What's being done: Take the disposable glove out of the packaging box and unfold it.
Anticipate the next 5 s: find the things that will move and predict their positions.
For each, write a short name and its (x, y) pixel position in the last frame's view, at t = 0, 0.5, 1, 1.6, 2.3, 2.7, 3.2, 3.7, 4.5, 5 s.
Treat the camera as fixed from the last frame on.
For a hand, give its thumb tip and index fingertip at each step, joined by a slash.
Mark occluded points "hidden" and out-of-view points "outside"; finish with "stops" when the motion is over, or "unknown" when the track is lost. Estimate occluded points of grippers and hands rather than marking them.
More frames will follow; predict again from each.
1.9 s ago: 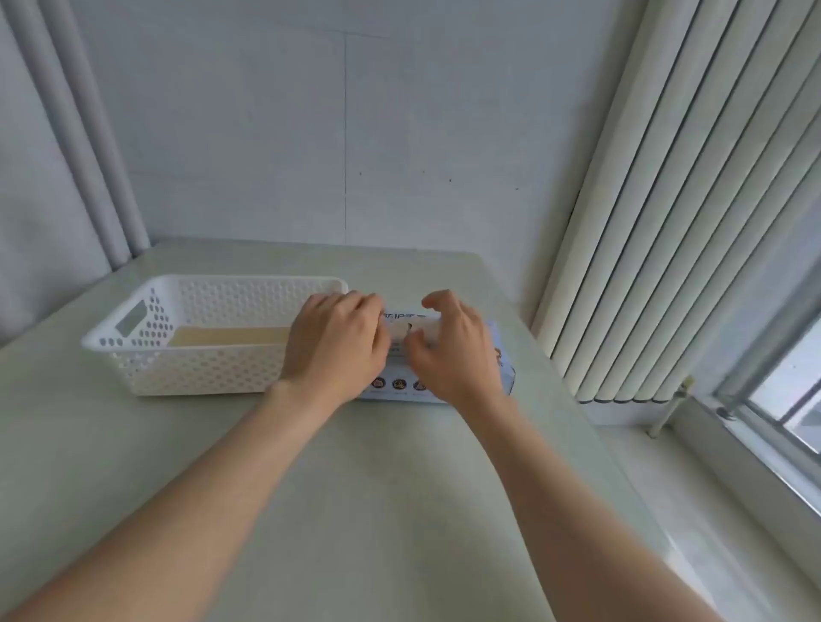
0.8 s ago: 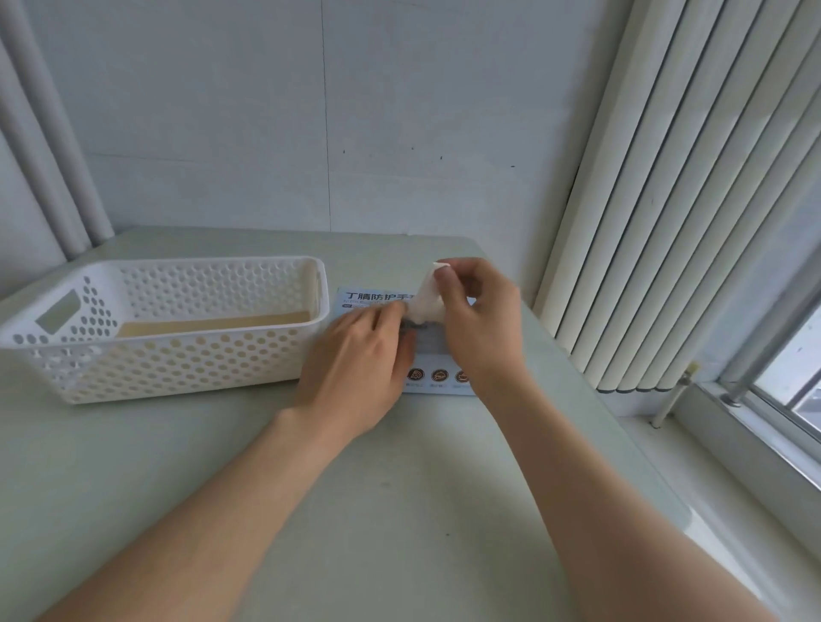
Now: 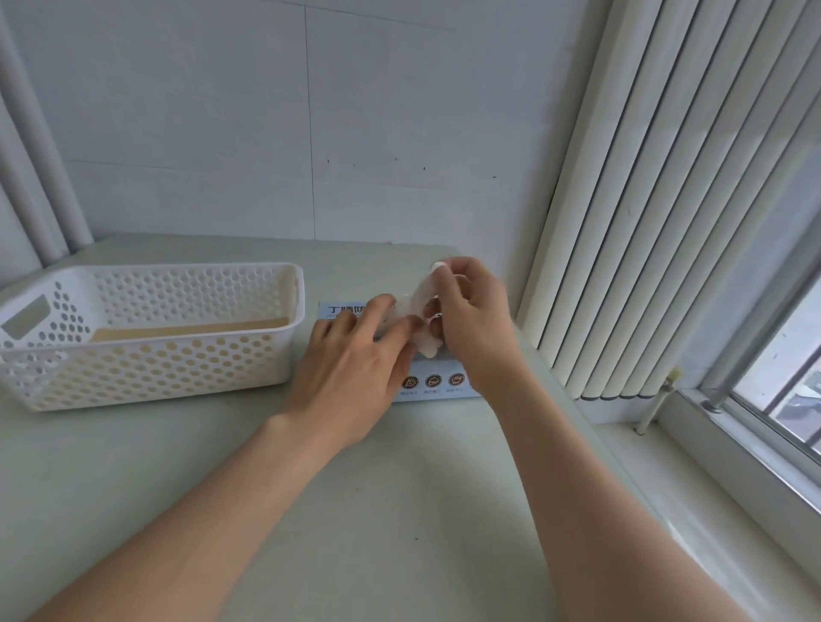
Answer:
white disposable glove: (425, 312) (408, 312) (417, 311) (422, 301) (407, 308) (406, 305) (379, 300) (383, 300) (391, 311) (395, 301)
light blue glove box: (418, 363) (415, 362) (413, 357) (407, 357) (406, 357) (406, 357) (396, 364) (401, 367) (403, 365) (402, 372)
left hand: (402, 344)/(407, 322) (412, 358)/(396, 329) (409, 360)/(394, 319) (391, 329)/(384, 325) (413, 324)/(396, 280) (384, 294)/(384, 296) (338, 270)/(347, 267) (320, 267)/(323, 265) (396, 337)/(383, 258) (412, 323)/(384, 271)
right hand: (442, 269)/(433, 278) (424, 303)/(419, 308) (438, 281)/(429, 282) (474, 271)/(452, 280) (412, 270)/(408, 273) (396, 311)/(394, 284) (402, 323)/(393, 284) (460, 284)/(452, 269) (411, 288)/(404, 286) (423, 278)/(412, 277)

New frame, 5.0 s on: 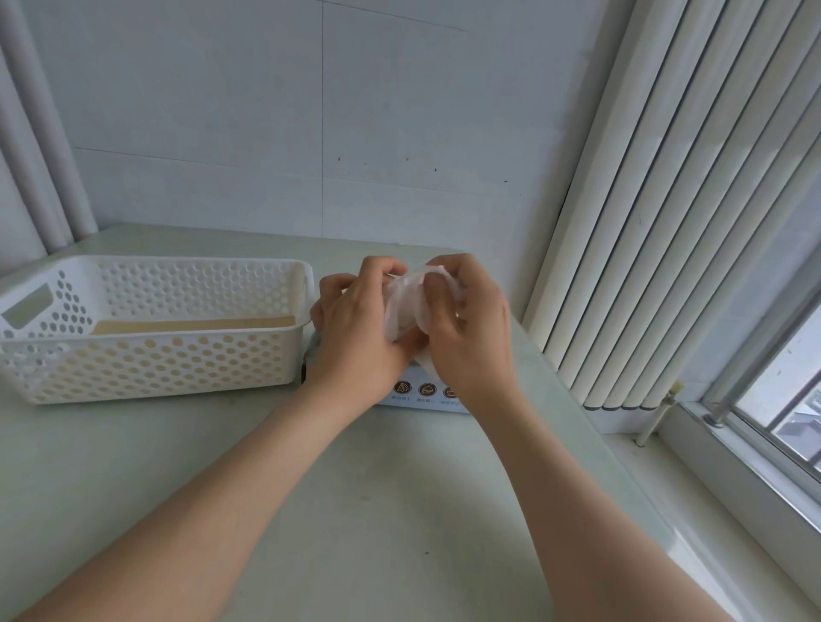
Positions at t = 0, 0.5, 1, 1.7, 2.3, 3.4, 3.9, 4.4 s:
white disposable glove: (409, 304) (430, 303) (447, 303) (425, 307) (434, 312) (439, 326) (446, 322) (435, 329)
left hand: (425, 327)/(398, 273) (441, 338)/(404, 302) (439, 335)/(408, 294) (435, 346)/(412, 289) (433, 302)/(416, 260) (426, 331)/(417, 307) (431, 297)/(418, 301) (428, 308)/(412, 304)
right hand: (439, 281)/(428, 280) (480, 265)/(464, 273) (526, 249)/(505, 263) (450, 275)/(443, 294) (474, 272)/(447, 289) (486, 315)/(451, 259) (467, 268)/(477, 283) (460, 276)/(454, 305)

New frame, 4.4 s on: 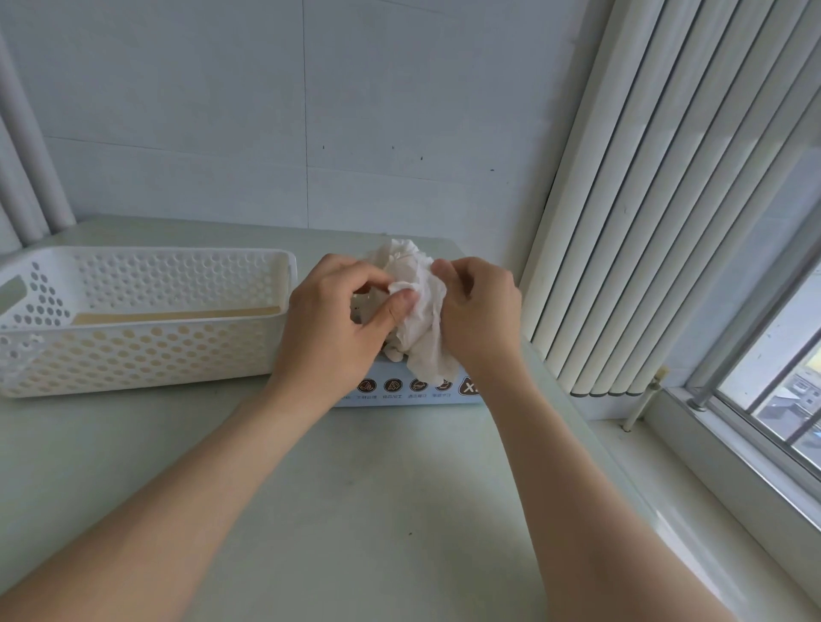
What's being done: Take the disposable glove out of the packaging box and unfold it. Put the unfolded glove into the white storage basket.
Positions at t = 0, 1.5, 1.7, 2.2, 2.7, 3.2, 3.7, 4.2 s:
white disposable glove: (418, 314) (315, 279) (272, 268) (259, 269) (202, 238) (312, 300) (254, 313) (185, 264)
light blue glove box: (402, 372) (386, 367) (389, 368) (384, 367) (380, 363) (375, 354) stops
left hand: (410, 293)/(395, 289) (263, 225)/(282, 218) (189, 214)/(208, 204) (177, 209)/(194, 205) (89, 179)/(95, 163) (314, 217)/(319, 226) (205, 208)/(237, 211) (191, 179)/(164, 225)
right hand: (443, 261)/(437, 291) (428, 303)/(400, 273) (423, 306)/(413, 327) (398, 302)/(415, 329) (381, 332)/(353, 292) (348, 272)/(360, 293) (326, 232)/(322, 236) (222, 196)/(216, 202)

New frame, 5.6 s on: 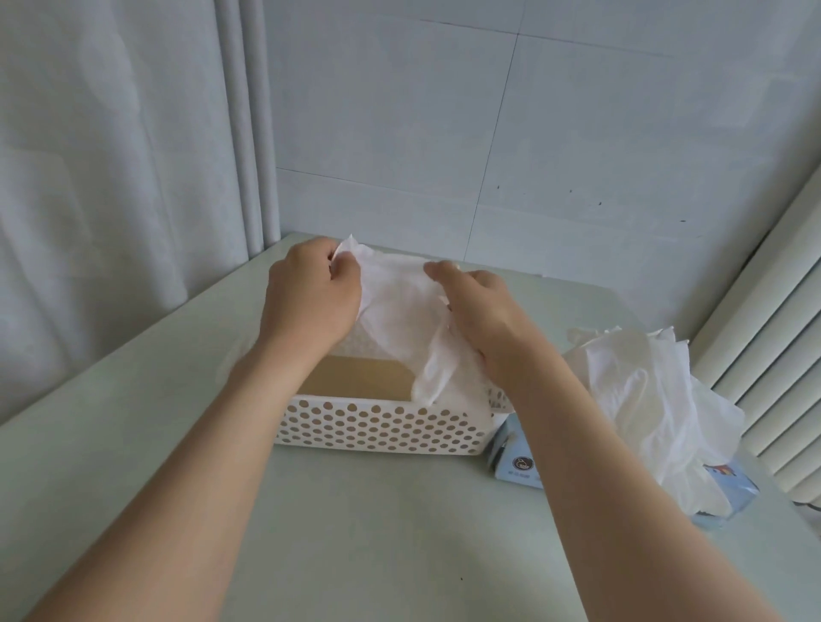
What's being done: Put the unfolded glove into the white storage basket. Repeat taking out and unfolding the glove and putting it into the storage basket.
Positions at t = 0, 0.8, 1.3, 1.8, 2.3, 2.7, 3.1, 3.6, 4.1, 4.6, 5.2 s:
white disposable glove: (408, 321) (392, 366) (363, 381) (379, 381) (371, 392) stops
white disposable glove: hidden hidden hidden hidden hidden hidden (624, 392) (637, 375) (669, 393) (665, 443) (609, 439)
left hand: (335, 251)/(326, 285) (346, 291)/(332, 317) (303, 344)/(327, 339) (355, 380)/(363, 376) (447, 339)/(413, 368) (536, 372)/(490, 373) (564, 419)/(543, 398) (565, 449)/(545, 429) (609, 392)/(591, 310) (547, 355)/(542, 358) (555, 362)/(548, 356)
right hand: (430, 274)/(439, 305) (428, 333)/(423, 294) (398, 389)/(388, 388) (416, 362)/(396, 361) (477, 293)/(443, 301) (614, 328)/(583, 308) (632, 389)/(622, 347) (658, 350)/(635, 333) (660, 345)/(660, 342) (555, 431)/(600, 420) (576, 380)/(559, 383)

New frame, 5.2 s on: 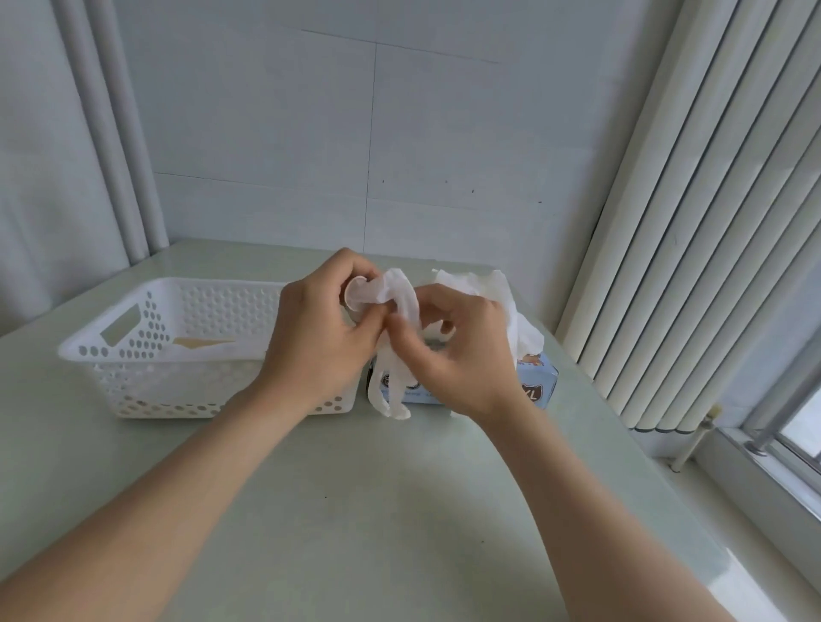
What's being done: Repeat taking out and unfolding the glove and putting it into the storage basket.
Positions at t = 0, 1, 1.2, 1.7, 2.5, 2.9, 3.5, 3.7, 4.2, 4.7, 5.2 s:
white disposable glove: (391, 331) (288, 296) (271, 277) (225, 330) (242, 347) stops
white disposable glove: hidden hidden hidden hidden hidden hidden (456, 320) (469, 327) (453, 334) (397, 362) (396, 365)
left hand: (385, 299)/(375, 293) (248, 221)/(252, 230) (224, 203)/(232, 214) (183, 282)/(168, 281) (240, 262)/(261, 275) (341, 302)/(358, 298) (431, 375)/(448, 339) (432, 378)/(434, 360) (425, 290)/(433, 288) (387, 297)/(387, 250) (405, 299)/(392, 295)
right hand: (402, 310)/(392, 317) (357, 269)/(362, 276) (335, 257)/(338, 259) (284, 310)/(295, 299) (289, 294)/(283, 305) (392, 274)/(394, 268) (492, 292)/(488, 279) (513, 283)/(496, 275) (452, 275)/(457, 259) (425, 325)/(427, 263) (422, 296)/(415, 299)

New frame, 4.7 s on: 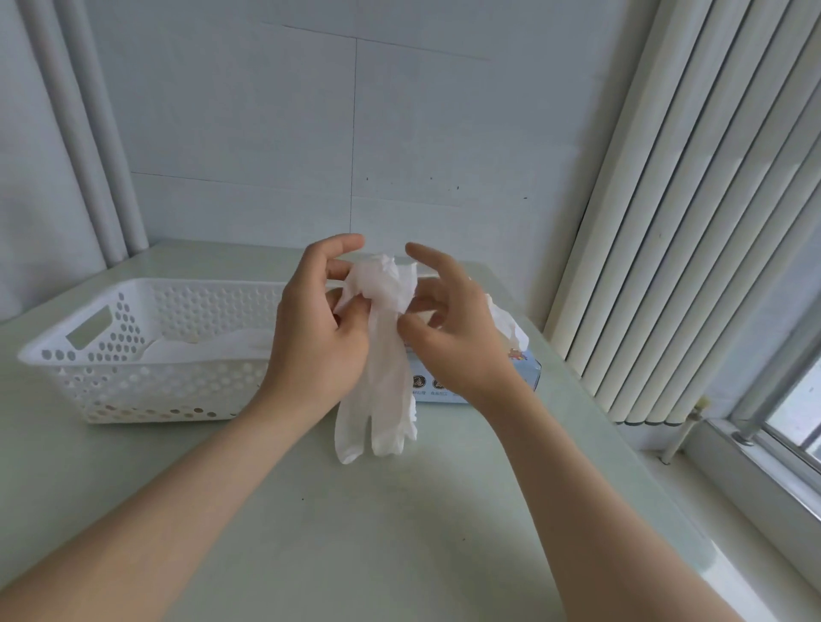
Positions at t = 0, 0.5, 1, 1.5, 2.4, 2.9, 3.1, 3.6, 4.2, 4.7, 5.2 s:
white disposable glove: (376, 359) (374, 362) (399, 348) (356, 337) (383, 354) (384, 355) (390, 362) (388, 361) (351, 322) (256, 306) (227, 346)
white disposable glove: hidden hidden (444, 348) (470, 307) (442, 292) (456, 279) stops
left hand: (364, 293)/(362, 245) (382, 295)/(369, 291) (384, 293)/(385, 293) (327, 268)/(335, 292) (368, 293)/(368, 310) (356, 286)/(359, 306) (378, 273)/(378, 295) (345, 254)/(354, 279) (272, 216)/(283, 249) (165, 230)/(175, 259) (150, 318)/(149, 320)
right hand: (404, 321)/(406, 258) (401, 291)/(394, 295) (438, 279)/(427, 279) (515, 256)/(511, 239) (447, 270)/(454, 256) (392, 301)/(390, 325) (387, 293)/(382, 320) (380, 298)/(382, 313) (379, 286)/(383, 302) (259, 269)/(279, 274) (244, 341)/(277, 321)

